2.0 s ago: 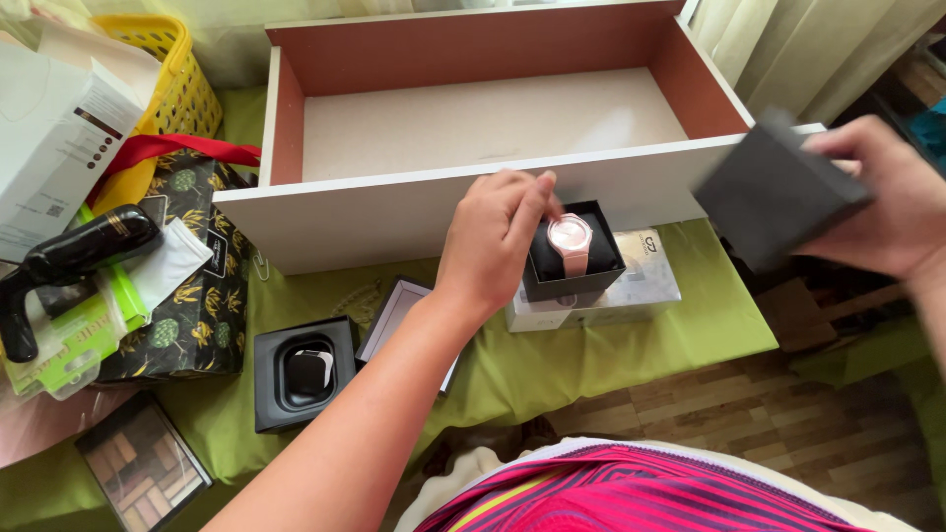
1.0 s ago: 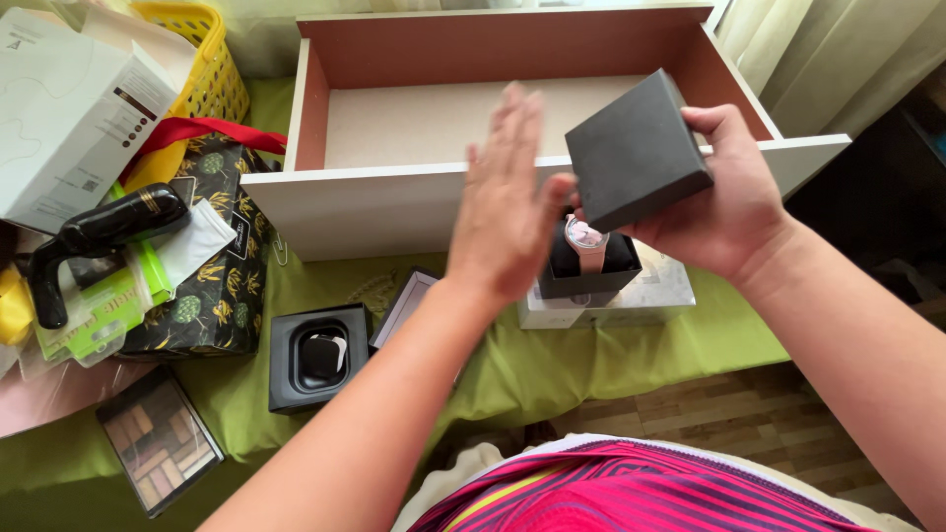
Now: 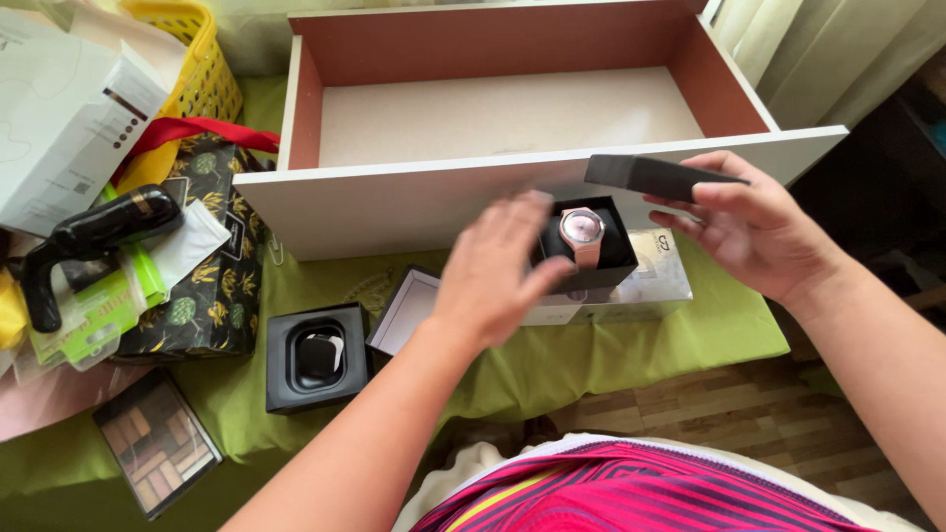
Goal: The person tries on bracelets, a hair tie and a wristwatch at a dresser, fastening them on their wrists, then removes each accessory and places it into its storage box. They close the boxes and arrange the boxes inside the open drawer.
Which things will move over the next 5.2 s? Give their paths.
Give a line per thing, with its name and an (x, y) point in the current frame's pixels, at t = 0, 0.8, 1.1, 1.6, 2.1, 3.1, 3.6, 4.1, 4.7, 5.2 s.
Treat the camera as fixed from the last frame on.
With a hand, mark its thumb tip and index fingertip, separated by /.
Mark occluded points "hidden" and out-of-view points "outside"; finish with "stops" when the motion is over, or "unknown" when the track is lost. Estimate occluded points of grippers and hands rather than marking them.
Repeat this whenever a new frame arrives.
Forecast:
plain black watch box lid: hidden (580, 225) (571, 222) (565, 224) (563, 224) (565, 224) (664, 168) (696, 238) (694, 296) (694, 296)
black watch box base: (585, 254) (570, 271) (571, 272) (575, 275) (573, 277) (572, 277) (580, 248) (563, 264) stops
pink wristwatch on black cushion: (582, 232) (582, 232) (582, 232) (582, 232) (582, 232) (582, 232) (582, 232) (592, 234) (593, 173) (560, 161)
left hand: (565, 266)/(541, 199) (563, 293)/(528, 194) (558, 291)/(527, 200) (572, 286)/(523, 201) (562, 293)/(521, 204) (562, 300)/(523, 188) (574, 278)/(544, 187) (592, 262)/(579, 222) (588, 174)/(558, 138) (553, 159)/(520, 129)
right hand: (703, 189)/(685, 165) (615, 285)/(602, 178) (610, 286)/(596, 179) (609, 289)/(593, 188) (605, 293)/(592, 193) (607, 286)/(598, 183) (713, 216)/(701, 148) (728, 233)/(695, 266) (732, 234)/(730, 222) (586, 266)/(609, 247)

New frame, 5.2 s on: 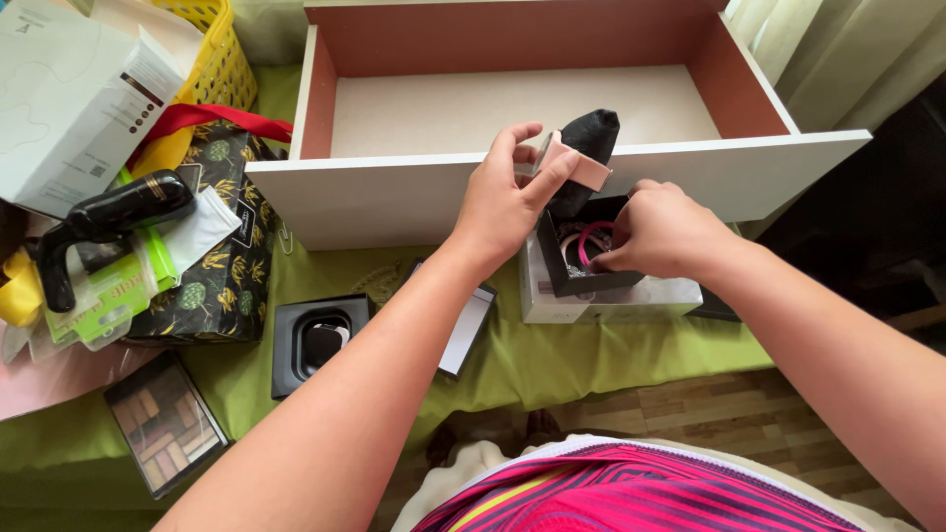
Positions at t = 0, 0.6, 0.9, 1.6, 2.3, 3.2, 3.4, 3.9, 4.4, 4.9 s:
pink wristwatch on black cushion: (579, 161) (572, 165) (573, 164) (571, 164) (564, 162) (570, 168) (570, 168) (573, 173) (611, 213) (621, 241)
clear bead bracelet: (591, 254) (591, 254) (588, 251) (582, 244) (623, 205) (596, 240) (584, 247) (592, 258) (599, 269) hidden
left hand: (572, 159)/(539, 127) (568, 164)/(534, 131) (569, 166)/(534, 131) (568, 164)/(532, 130) (564, 162)/(526, 128) (567, 169)/(527, 130) (569, 167)/(529, 128) (571, 173)/(532, 132) (617, 242)/(604, 175) (616, 259)/(616, 215)
right hand: (600, 268)/(624, 249) (597, 258)/(601, 242) (580, 280)/(573, 254) (591, 247)/(601, 238) (660, 160)/(648, 174) (608, 223)/(610, 220) (594, 242)/(600, 229) (583, 260)/(584, 245) (656, 197)/(640, 203) (643, 233)/(636, 221)

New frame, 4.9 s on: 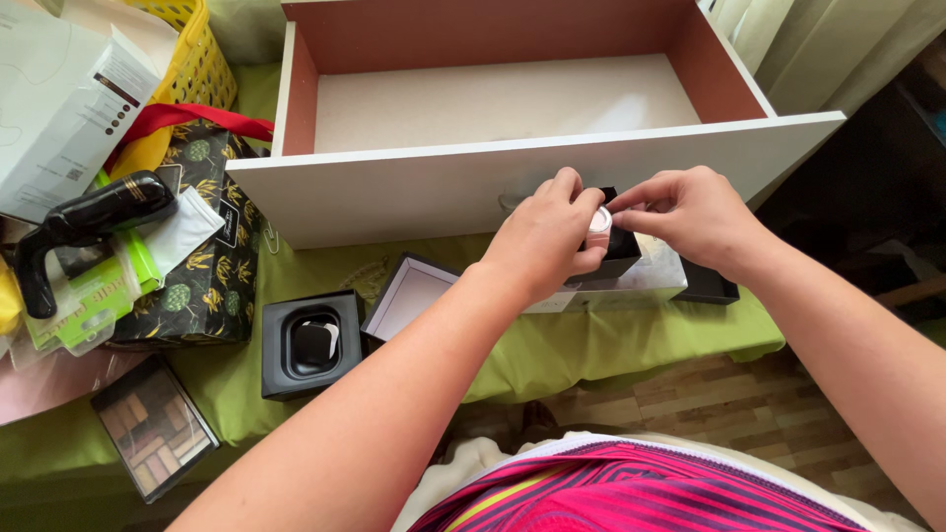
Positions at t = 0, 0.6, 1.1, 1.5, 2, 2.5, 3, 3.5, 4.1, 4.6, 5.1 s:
plain black watch box lid: (709, 285) (709, 285) (731, 260) (699, 131) (604, 180) (586, 215) (577, 217) (600, 190) (582, 189) (589, 210) (583, 213)
black watch box base: (609, 254) (609, 254) (583, 243) (583, 244) (572, 250) (561, 256) (570, 267) (567, 243) (580, 250) (579, 259) (577, 259)
pink wristwatch on black cushion: (599, 226) (587, 220) (577, 233) (577, 233) (577, 233) (577, 233) (577, 233) (577, 233) (577, 233) hidden hidden
left hand: (598, 246)/(596, 204) (586, 253)/(582, 192) (561, 244)/(542, 185) (564, 239)/(538, 180) (583, 286)/(526, 162) (579, 283)/(533, 170) (577, 284)/(527, 182) (603, 280)/(556, 166) (576, 244)/(525, 138) (565, 274)/(544, 175) (563, 284)/(541, 181)
right hand: (624, 220)/(616, 210) (687, 266)/(689, 204) (717, 298)/(710, 216) (710, 149)/(694, 53) (631, 225)/(650, 145) (614, 275)/(615, 181) (607, 282)/(586, 173) (605, 252)/(635, 163) (614, 257)/(605, 175) (616, 267)/(598, 170) (615, 265)/(594, 171)

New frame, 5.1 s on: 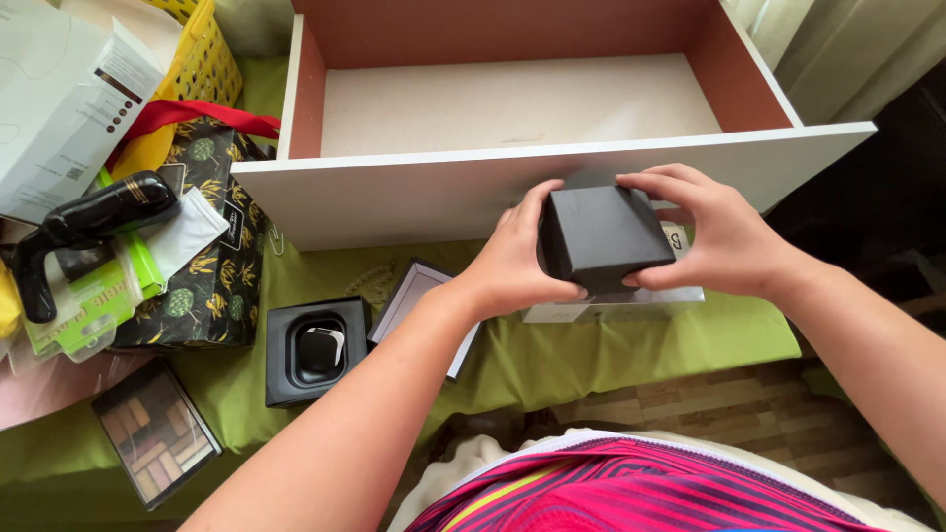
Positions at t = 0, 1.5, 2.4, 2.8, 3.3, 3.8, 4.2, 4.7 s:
plain black watch box lid: (609, 232) (589, 242) (457, 54) (365, 133) (360, 89) (349, 71) stops
black watch box base: (597, 276) (574, 263) (463, 98) (375, 158) (371, 123) (359, 103) (356, 100) (353, 97)
left hand: (577, 296)/(557, 188) (574, 303)/(521, 174) (334, 88)/(330, 65) (266, 107)/(270, 91) (302, 103)/(307, 96) (298, 89)/(302, 82) (308, 114)/(312, 93) (301, 113)/(318, 89)
right hand: (633, 279)/(614, 180) (594, 300)/(544, 183) (459, 119)/outside (376, 184)/(335, 96) (367, 135)/(346, 47) (356, 113)/(338, 32) (362, 110)/(326, 40) (360, 113)/(326, 40)

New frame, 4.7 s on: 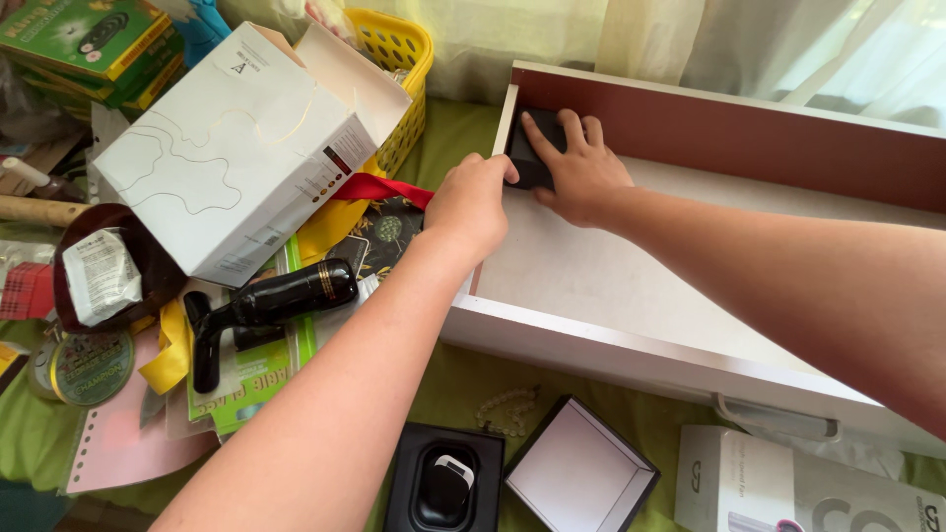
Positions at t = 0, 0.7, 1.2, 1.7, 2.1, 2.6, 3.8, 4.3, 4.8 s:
small black earbuds case: (446, 488) (446, 488) (446, 488) (446, 488) (446, 488) (446, 488) (520, 435) (543, 446) (502, 478)
black earbuds box base: (445, 485) (445, 485) (445, 485) (445, 485) (445, 485) (445, 485) (446, 512) stops
printed earbuds box lid with white interior: (581, 471) (581, 471) (581, 471) (581, 471) (613, 483) outside stops
left hand: (487, 203)/(511, 180) (536, 228)/(544, 200) (608, 347)/(630, 327) (598, 472)/(575, 396) outside/(596, 407) (473, 481)/(464, 451) (440, 513)/(427, 449) (449, 516)/(453, 480) (421, 516)/(446, 500)
right hand: (539, 200)/(527, 120) (566, 210)/(566, 139) (690, 314)/(670, 272) (780, 477)/(759, 440) outside/(776, 474) outside/(642, 494) (520, 458)/(519, 413) (550, 470)/(545, 423) (503, 473)/(507, 453)

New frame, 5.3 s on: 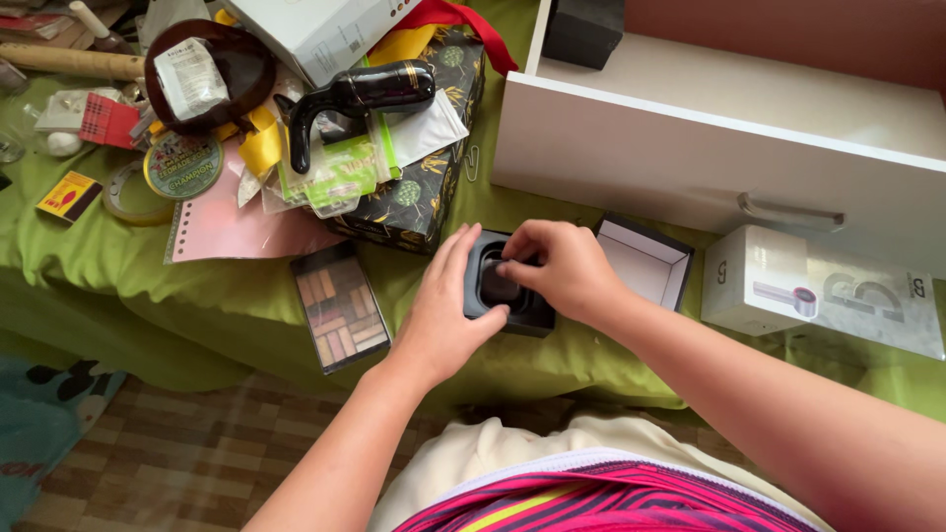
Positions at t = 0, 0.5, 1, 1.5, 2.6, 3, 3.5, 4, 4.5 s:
small black earbuds case: (500, 281) (506, 283) (504, 282) (520, 303) (582, 295) hidden hidden hidden hidden
black earbuds box base: (507, 287) (513, 285) (507, 281) (529, 302) (591, 307) (586, 327) (588, 324) (580, 323) (578, 322)
printed earbuds box lid with white interior: (645, 269) (645, 269) (614, 278) (627, 276) (605, 215) (603, 267) (602, 269) (594, 267) (592, 268)
left hand: (504, 313)/(473, 224) (512, 324)/(476, 238) (498, 341)/(470, 207) (510, 362)/(493, 234) (560, 259)/(563, 223) (526, 274)/(543, 223) (533, 258)/(544, 222) (556, 246)/(543, 219) (562, 240)/(550, 213)
right hand: (508, 275)/(513, 257) (519, 286)/(520, 263) (606, 321)/(612, 204) (609, 313)/(590, 210) (608, 279)/(650, 151) (604, 338)/(651, 205) (593, 342)/(643, 219) (587, 339)/(640, 218) (585, 339)/(637, 221)

